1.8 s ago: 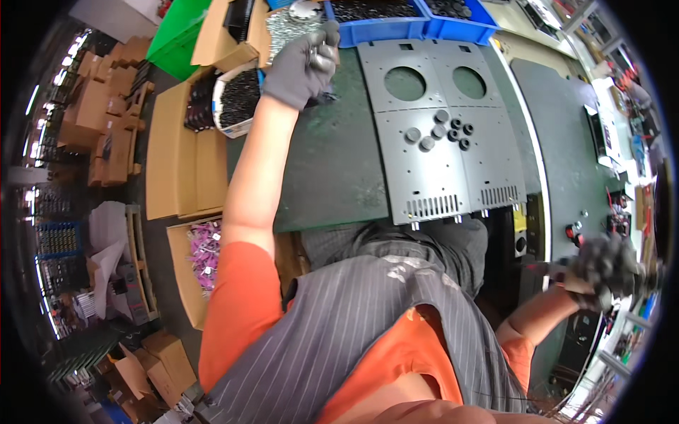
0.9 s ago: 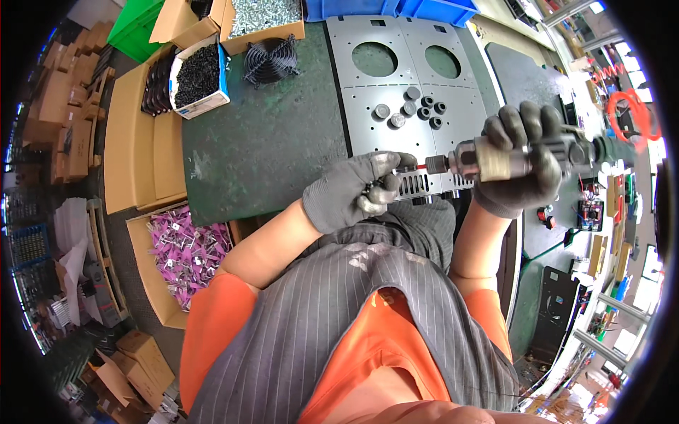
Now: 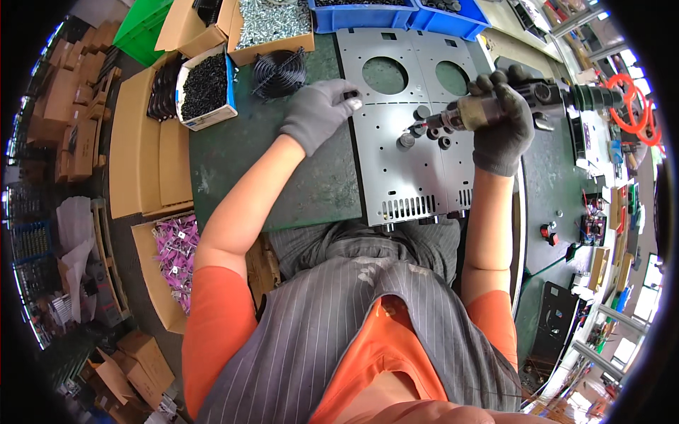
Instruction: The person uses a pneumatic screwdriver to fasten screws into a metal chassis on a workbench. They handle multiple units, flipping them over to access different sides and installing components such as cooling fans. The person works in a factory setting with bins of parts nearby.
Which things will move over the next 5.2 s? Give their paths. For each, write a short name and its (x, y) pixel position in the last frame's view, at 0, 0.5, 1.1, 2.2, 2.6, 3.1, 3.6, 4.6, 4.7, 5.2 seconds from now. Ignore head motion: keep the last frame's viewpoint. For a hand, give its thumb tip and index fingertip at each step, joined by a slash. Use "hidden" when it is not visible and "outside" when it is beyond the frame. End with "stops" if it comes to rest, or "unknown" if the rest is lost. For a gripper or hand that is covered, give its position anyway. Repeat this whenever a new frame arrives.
pneumatic screwdriver: (509, 106) (409, 38) (413, 49) (475, 43) (532, 155) (545, 215) (545, 164) (517, 82) (516, 74) (492, 56)
black rubber foot: (350, 95) (362, 115) stops
handful of silver screws: hidden hidden hidden (321, 128) (355, 175) (389, 206) hidden hidden hidden hidden
left hand: (363, 105)/(359, 91) (372, 121)/(363, 110) (375, 121)/(368, 109) (325, 109)/(338, 106) (365, 147)/(379, 148) (400, 168)/(416, 193) (415, 127)/(412, 121) (413, 118)/(418, 105) (418, 119)/(420, 106) (426, 119)/(419, 108)
right hand: (504, 92)/(512, 66) (380, 45)/(385, 26) (379, 54)/(385, 27) (429, 57)/(428, 32) (511, 156)/(511, 112) (523, 219)/(534, 173) (547, 165)/(542, 131) (500, 77)/(497, 60) (490, 72)/(488, 56) (446, 69)/(453, 52)

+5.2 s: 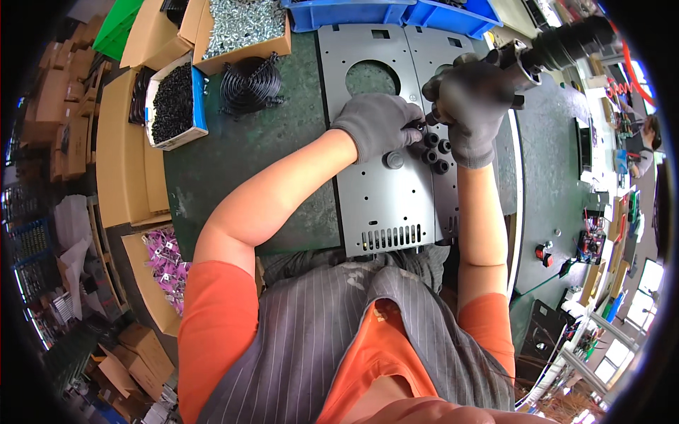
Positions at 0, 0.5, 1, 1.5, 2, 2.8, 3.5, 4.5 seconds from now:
pneumatic screwdriver: (504, 72) (489, 65) (546, 127) (544, 211) (549, 185) (517, 86) (494, 60) (569, 265)
black rubber foot: (431, 139) (431, 139) (431, 139) (431, 139) (431, 139) (434, 124) stops
handful of silver screws: hidden hidden (350, 144) (377, 189) (400, 189) (383, 153) (369, 126) hidden
left hand: (418, 134)/(412, 119) (398, 91)/(403, 85) (356, 117)/(376, 113) (390, 161)/(410, 161) (420, 161)/(434, 171) (436, 131)/(430, 119) (377, 102)/(394, 99) (432, 187)/(448, 193)
right hand: (444, 85)/(455, 62) (440, 87)/(441, 65) (510, 125)/(516, 83) (532, 209)/(551, 161) (561, 188)/(557, 146) (488, 81)/(494, 67) (458, 76)/(463, 54) (557, 271)/(577, 228)

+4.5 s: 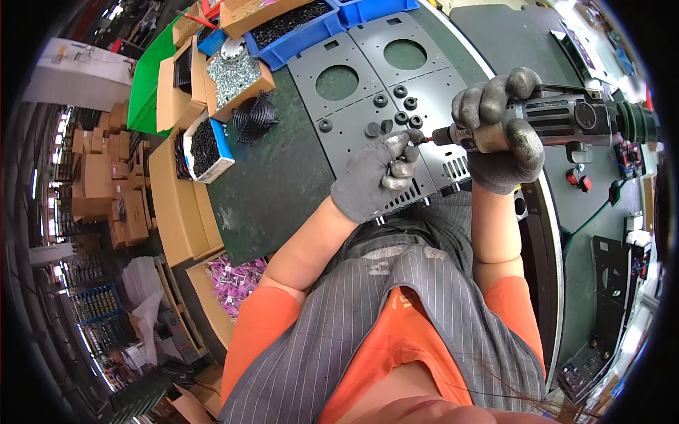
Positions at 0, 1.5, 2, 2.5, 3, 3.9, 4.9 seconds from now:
pneumatic screwdriver: (536, 123) (539, 116) (543, 113) (548, 78) (489, 19) (478, 23) (489, 21)
black rubber foot: (411, 103) (411, 103) (411, 103) (434, 85) (449, 77) stops
left hand: (398, 136)/(416, 136) (422, 126)/(441, 148) (415, 126)/(424, 118) (429, 89)/(432, 82) (448, 78)/(448, 74) stops
right hand: (521, 134)/(518, 82) (551, 118)/(542, 76) (549, 111)/(541, 75) (535, 72)/(531, 52) (463, 24)/(467, 15) (448, 32)/(453, 14) (461, 31)/(464, 18)

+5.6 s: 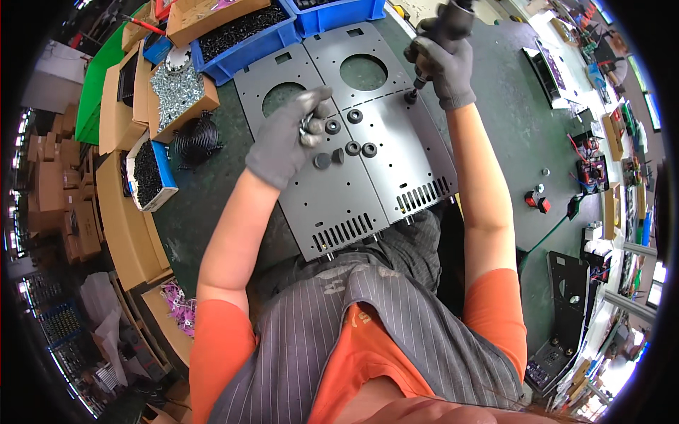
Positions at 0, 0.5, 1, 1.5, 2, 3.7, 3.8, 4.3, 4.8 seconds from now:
pneumatic screwdriver: (443, 37) (503, 196) (474, 272) (536, 202) (546, 176) (477, 234) (472, 239) (517, 203) (499, 201)
black rubber foot: (352, 148) (352, 148) (352, 148) (352, 148) (352, 148) (352, 148) (352, 148) (353, 148) (394, 211)
black rubber foot: (369, 149) (369, 149) (369, 149) (372, 147) (444, 180) hidden hidden hidden hidden
handful of silver screws: (308, 123) (337, 213) hidden hidden hidden hidden hidden hidden hidden
left hand: (313, 100)/(330, 94) (351, 184)/(363, 170) (349, 206)/(374, 208) (370, 154)/(366, 136) (447, 189)/(444, 173) (352, 196)/(376, 194) (351, 197)/(377, 195) (364, 152)/(352, 137) (397, 215)/(395, 196)
right hand: (427, 41)/(429, 30) (502, 202)/(510, 141) (457, 283)/(476, 220) (530, 202)/(530, 164) (524, 173)/(532, 146) (464, 246)/(470, 178) (455, 254)/(460, 187) (517, 205)/(515, 162) (466, 200)/(484, 162)

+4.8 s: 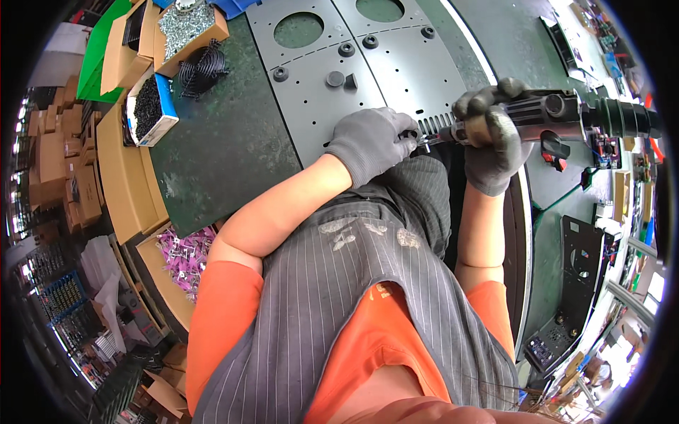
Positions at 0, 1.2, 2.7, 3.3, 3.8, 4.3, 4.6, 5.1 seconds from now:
pneumatic screwdriver: (525, 119) (521, 123) (528, 119) (519, 133) (468, 90) (457, 83) (511, 108) (503, 133)
black rubber foot: (350, 82) (350, 82) hidden (376, 137) (392, 149) (386, 147) stops
left hand: (412, 144)/(410, 126) (330, 102)/(356, 93) (359, 98)/(359, 80) (385, 147)/(379, 122) (401, 156)/(387, 138) (335, 98)/(355, 94) (343, 107)/(367, 107) (357, 127)/(382, 140)
right hand: (492, 114)/(507, 80) (501, 145)/(503, 63) (534, 115)/(529, 74) (504, 132)/(505, 88) (401, 112)/(412, 75) (402, 113)/(406, 74) (484, 119)/(491, 48) (478, 144)/(490, 75)

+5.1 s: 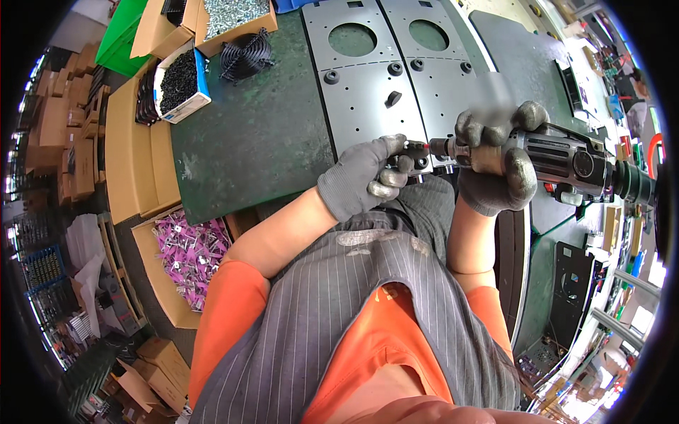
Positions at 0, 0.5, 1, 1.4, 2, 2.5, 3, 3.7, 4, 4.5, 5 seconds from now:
pneumatic screwdriver: (536, 157) (548, 160) (518, 151) (446, 135) (410, 110) (487, 141) (467, 132) (452, 124) (451, 135) (498, 133) (518, 114)
black rubber foot: (393, 99) (398, 107) (364, 142) (349, 175) stops
left hand: (397, 139)/(417, 154) (398, 117)/(397, 95) (366, 152)/(363, 131) (358, 185)/(353, 166) (362, 184)/(345, 174) (257, 2)/(264, 5) (199, 30)/(203, 26) (180, 84)/(181, 79) (171, 83)/(178, 79) (270, 82)/(289, 65) (353, 114)/(374, 113)
right hand: (518, 164)/(531, 113) (542, 158)/(544, 120) (504, 157)/(502, 111) (386, 152)/(404, 106) (349, 161)/(346, 123) (435, 184)/(433, 123) (427, 166)/(426, 124) (418, 156)/(415, 118) (418, 168)/(414, 125) (473, 162)/(472, 109) (507, 132)/(510, 77)

